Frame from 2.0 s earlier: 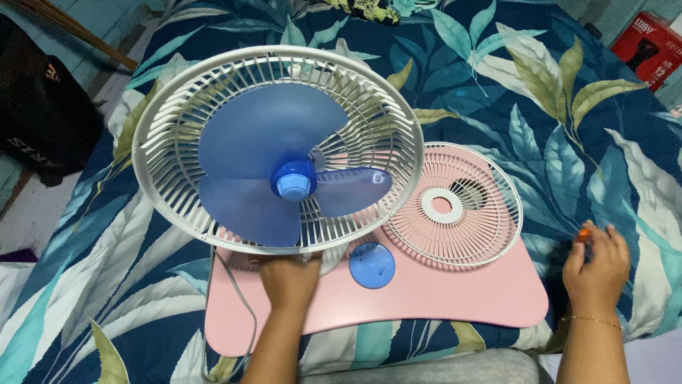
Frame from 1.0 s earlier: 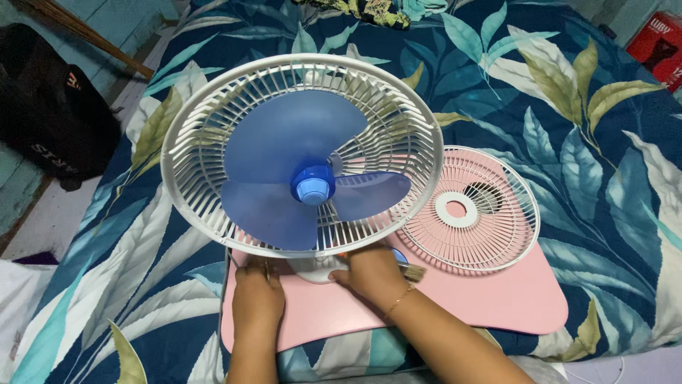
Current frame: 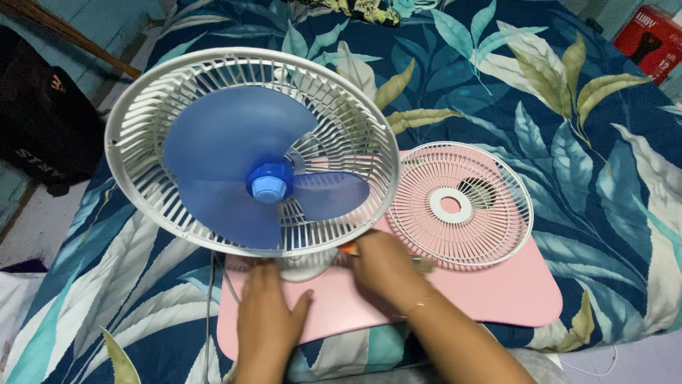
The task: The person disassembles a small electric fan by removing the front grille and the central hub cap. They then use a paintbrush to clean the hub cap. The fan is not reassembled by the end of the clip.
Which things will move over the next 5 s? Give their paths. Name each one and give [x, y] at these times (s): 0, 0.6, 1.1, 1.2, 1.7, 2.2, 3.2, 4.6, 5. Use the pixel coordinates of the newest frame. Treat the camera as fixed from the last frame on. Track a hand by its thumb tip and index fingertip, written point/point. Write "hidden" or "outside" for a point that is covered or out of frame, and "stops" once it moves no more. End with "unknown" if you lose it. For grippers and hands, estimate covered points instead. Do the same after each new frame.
paintbrush with orange-tipped handle: [386, 257] [459, 252] [472, 257] [461, 257] [391, 318] [425, 263] [431, 268] [421, 281] [408, 301]
left hand: [311, 295]/[274, 260] [395, 283]/[383, 243] [340, 249]/[378, 241] [340, 246]/[380, 241] [349, 250]/[382, 243] [352, 250]/[385, 249] [348, 252]/[380, 248] stops
right hand: [358, 254]/[351, 239] [457, 256]/[453, 232] [469, 249]/[455, 237] [460, 260]/[448, 246] [386, 322]/[377, 310] [418, 267]/[414, 259] [428, 273]/[436, 267] [425, 294]/[419, 279] [412, 316]/[404, 303]

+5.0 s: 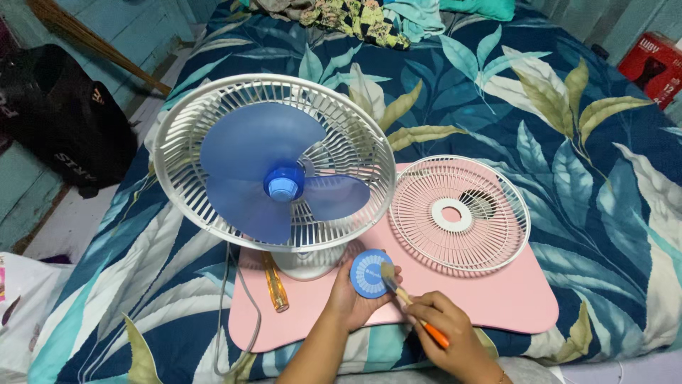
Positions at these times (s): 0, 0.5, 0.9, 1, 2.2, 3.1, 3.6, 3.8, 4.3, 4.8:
paintbrush with orange-tipped handle: [411, 306] [417, 303] [425, 297] [412, 311] [393, 330] [397, 317] [415, 280] [433, 272] [389, 322] [411, 279]
right hand: [415, 321]/[408, 309] [422, 312]/[417, 304] [427, 308]/[421, 298] [416, 325]/[409, 313] [396, 339]/[391, 330] [402, 335]/[394, 321] [420, 285]/[415, 279] [435, 277]/[431, 269] [396, 338]/[386, 326] [415, 288]/[411, 279]

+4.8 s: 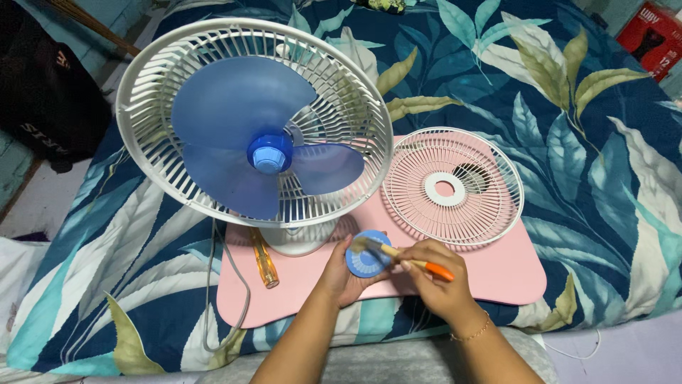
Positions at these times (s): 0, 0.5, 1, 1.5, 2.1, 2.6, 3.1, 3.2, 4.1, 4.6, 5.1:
paintbrush with orange-tipped handle: [403, 256] [393, 294] [421, 252] [381, 285] [394, 272] [407, 240] [396, 297] [387, 301] [399, 298] [417, 270] [388, 298]
left hand: [348, 234]/[381, 238] [341, 235]/[373, 231] [343, 235]/[377, 233] [343, 233]/[375, 229] [344, 235]/[376, 229] [341, 234]/[373, 230] [336, 235]/[369, 226] [336, 235]/[369, 228] [340, 235]/[371, 227] [345, 236]/[381, 234] [345, 236]/[378, 231]
right hand: [408, 265]/[403, 256] [395, 307]/[391, 296] [424, 256]/[421, 251] [389, 305]/[377, 292] [399, 280]/[393, 273] [412, 246]/[410, 238] [397, 305]/[393, 298] [389, 306]/[386, 301] [400, 304]/[397, 297] [421, 277]/[419, 269] [391, 313]/[385, 302]

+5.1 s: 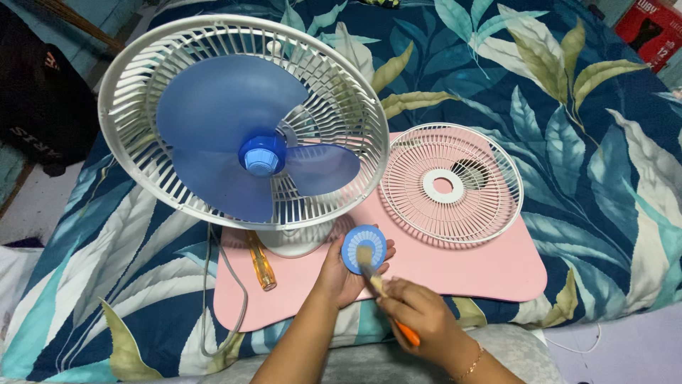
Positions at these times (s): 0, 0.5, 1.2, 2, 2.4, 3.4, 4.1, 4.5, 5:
paintbrush with orange-tipped handle: [386, 297] [415, 260] [379, 299] [417, 244] [378, 293] [391, 280] [425, 263] [395, 293] [402, 281]
right hand: [389, 312]/[383, 301] [422, 268]/[419, 259] [388, 321]/[375, 308] [418, 252]/[416, 244] [384, 315]/[375, 303] [394, 300]/[387, 286] [431, 271]/[428, 264] [397, 309]/[392, 299] [407, 290]/[403, 284]

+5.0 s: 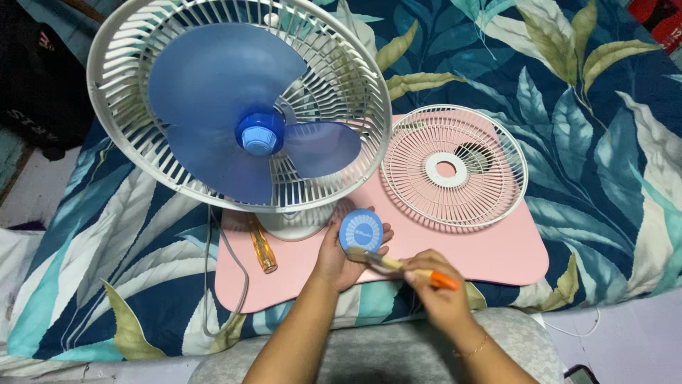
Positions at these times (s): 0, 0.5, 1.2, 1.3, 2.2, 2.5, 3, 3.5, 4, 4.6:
round blue hub cap: [361, 234] [359, 235] [370, 240] [374, 247] [388, 232] [388, 226] [386, 233] [379, 224] [385, 231] [379, 225]
paintbrush with orange-tipped handle: [403, 268] [441, 242] [415, 263] [407, 261] [420, 257] [419, 256] [419, 255] [420, 254] [414, 252] [422, 248]
left hand: [341, 219]/[372, 211] [347, 230]/[364, 220] [349, 223]/[370, 215] [342, 220]/[375, 212] [361, 213]/[393, 200] [364, 205]/[398, 203] [365, 207]/[403, 213] [353, 206]/[386, 207] [365, 211]/[396, 212] [356, 207]/[387, 207]
right hand: [408, 276]/[404, 270] [444, 249]/[445, 236] [418, 270]/[416, 259] [410, 269]/[409, 258] [425, 269]/[425, 254] [423, 268]/[419, 255] [426, 265]/[422, 253] [420, 263]/[419, 254] [416, 260]/[412, 248] [426, 255]/[418, 246]

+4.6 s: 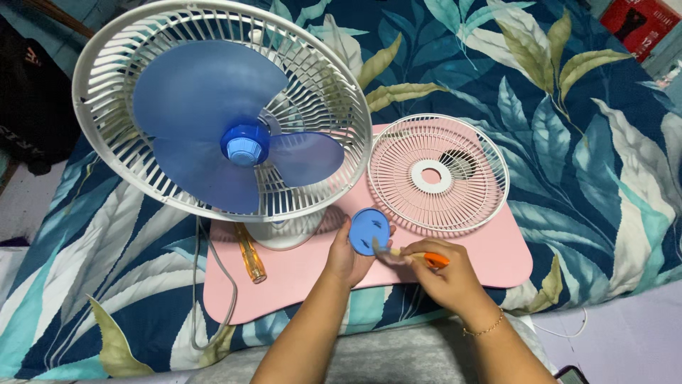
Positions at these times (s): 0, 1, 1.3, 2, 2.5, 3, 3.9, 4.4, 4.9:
round blue hub cap: [369, 233] [371, 234] [373, 233] [371, 234] [371, 234] [381, 243] [374, 239] stops
paintbrush with orange-tipped handle: [410, 254] [412, 259] [405, 243] [410, 267] [394, 264] [418, 272] [410, 277] [406, 244] [412, 237]
left hand: [345, 215]/[376, 214] [347, 215]/[378, 215] [349, 215]/[379, 216] [344, 213]/[381, 217] [345, 216]/[381, 216] [360, 218]/[395, 226] [350, 215]/[389, 216] [352, 213]/[391, 223] [349, 213]/[385, 215]
right hand: [414, 261]/[407, 252] [417, 265]/[410, 255] [406, 250]/[404, 242] [411, 271]/[409, 266] [402, 281]/[390, 266] [423, 284]/[412, 276] [431, 300]/[403, 283] [411, 252]/[401, 243] [417, 250]/[408, 235]

